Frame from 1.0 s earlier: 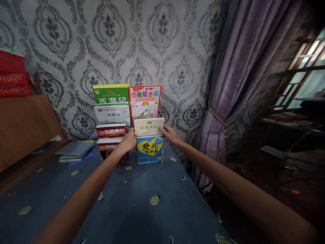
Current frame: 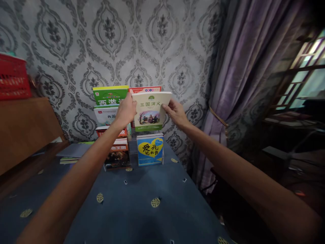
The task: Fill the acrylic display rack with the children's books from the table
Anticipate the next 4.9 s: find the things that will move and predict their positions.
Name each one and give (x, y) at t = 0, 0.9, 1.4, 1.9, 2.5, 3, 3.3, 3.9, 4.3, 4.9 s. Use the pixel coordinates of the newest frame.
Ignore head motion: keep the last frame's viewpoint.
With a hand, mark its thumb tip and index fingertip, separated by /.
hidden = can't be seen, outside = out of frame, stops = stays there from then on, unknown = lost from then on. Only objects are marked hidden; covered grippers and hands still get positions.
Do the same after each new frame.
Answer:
cream Three Kingdoms book: (149, 113) (148, 117) stops
right hand: (162, 105)/(158, 100) (157, 110)/(155, 108) (156, 116)/(156, 115) (155, 119)/(155, 120) (157, 118)/(157, 120) (156, 119)/(157, 120) (156, 120)/(156, 120) (156, 117)/(156, 119) (158, 118)/(157, 119) (161, 122)/(160, 119)

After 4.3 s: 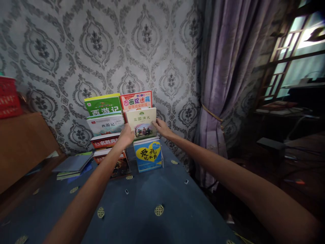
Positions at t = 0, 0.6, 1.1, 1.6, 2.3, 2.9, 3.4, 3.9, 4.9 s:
grey-blue notebook: (73, 163) (73, 163) (73, 163) (72, 162) (73, 164) (68, 178) (66, 190) (64, 197) outside
left hand: (132, 131)/(132, 127) (122, 146)/(124, 136) (79, 175)/(76, 170) (81, 171)/(78, 167) (76, 176)/(76, 171) (73, 191)/(75, 190) (78, 202)/(80, 200) (77, 204)/(78, 205) outside/(133, 239)
right hand: (152, 122)/(151, 123) (156, 126)/(154, 123) (139, 200)/(130, 196) (120, 226)/(111, 224) (120, 227)/(114, 226) (119, 229)/(115, 228) (118, 228)/(112, 230) (116, 229)/(112, 232) (118, 235)/(113, 222)

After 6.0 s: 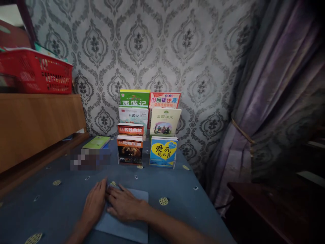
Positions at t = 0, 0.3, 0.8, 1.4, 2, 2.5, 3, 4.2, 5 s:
grey-blue notebook: (123, 214) (125, 208) (120, 206) (118, 209) (120, 208) (124, 201) (129, 183) (138, 208) (135, 208)
left hand: (99, 191)/(108, 180) (98, 192)/(106, 180) (100, 191)/(107, 183) (124, 209)/(129, 200) (122, 225)/(130, 217) (120, 215)/(126, 217) (114, 178)/(113, 188) (123, 197)/(124, 182) (123, 198)/(123, 185)
right hand: (106, 213)/(103, 196) (104, 197)/(101, 183) (126, 212)/(125, 190) (128, 223)/(128, 196) (133, 233)/(129, 203) (140, 219)/(132, 208) (139, 190)/(139, 191) (134, 190)/(135, 177) (137, 231)/(138, 202)

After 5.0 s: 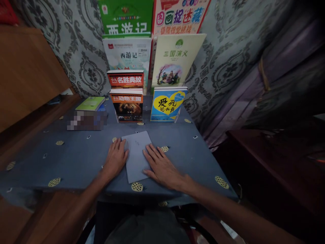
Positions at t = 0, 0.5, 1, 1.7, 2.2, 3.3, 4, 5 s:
grey-blue notebook: (139, 157) (140, 156) (144, 152) (175, 71) (184, 41) (178, 56) (173, 64) (170, 71)
left hand: (127, 150)/(126, 141) (131, 147)/(128, 142) (134, 143)/(133, 140) (157, 61)/(156, 73) (160, 41)/(164, 37) (160, 56)/(167, 48) (157, 61)/(161, 58) (158, 69)/(157, 70)
right hand: (142, 172)/(142, 152) (145, 173)/(143, 150) (155, 147)/(154, 135) (202, 63)/(201, 66) (208, 36)/(205, 35) (201, 52)/(196, 52) (194, 61)/(191, 61) (186, 67)/(186, 68)

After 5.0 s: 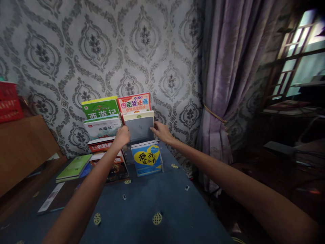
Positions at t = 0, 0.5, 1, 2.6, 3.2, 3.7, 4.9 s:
dark booklet with blue picture: (61, 196) (61, 196) (61, 196) (61, 196) (61, 196) (61, 196) (61, 207)
right hand: (151, 128)/(151, 128) (151, 127)/(151, 128) (151, 127)/(151, 128) (149, 129)/(151, 129) (149, 130)/(151, 127) (160, 153)/(161, 150) (144, 200)/(140, 203)

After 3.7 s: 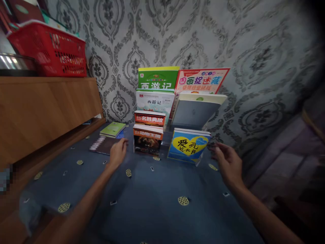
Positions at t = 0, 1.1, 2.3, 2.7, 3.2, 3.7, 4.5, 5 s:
dark booklet with blue picture: (107, 146) (107, 153) (126, 181) (131, 181) (130, 179) (129, 182) (127, 188) (125, 186)
left hand: (126, 143)/(129, 141) (108, 166)/(110, 158) (131, 185)/(137, 178) (123, 167)/(126, 162) (121, 165)/(124, 161) (119, 164)/(123, 160) (115, 163)/(120, 159) (113, 137)/(112, 132)
right hand: (213, 147)/(213, 144) (178, 182)/(171, 181) (146, 191)/(141, 180) (146, 192)/(142, 180) (146, 192)/(142, 180) stops

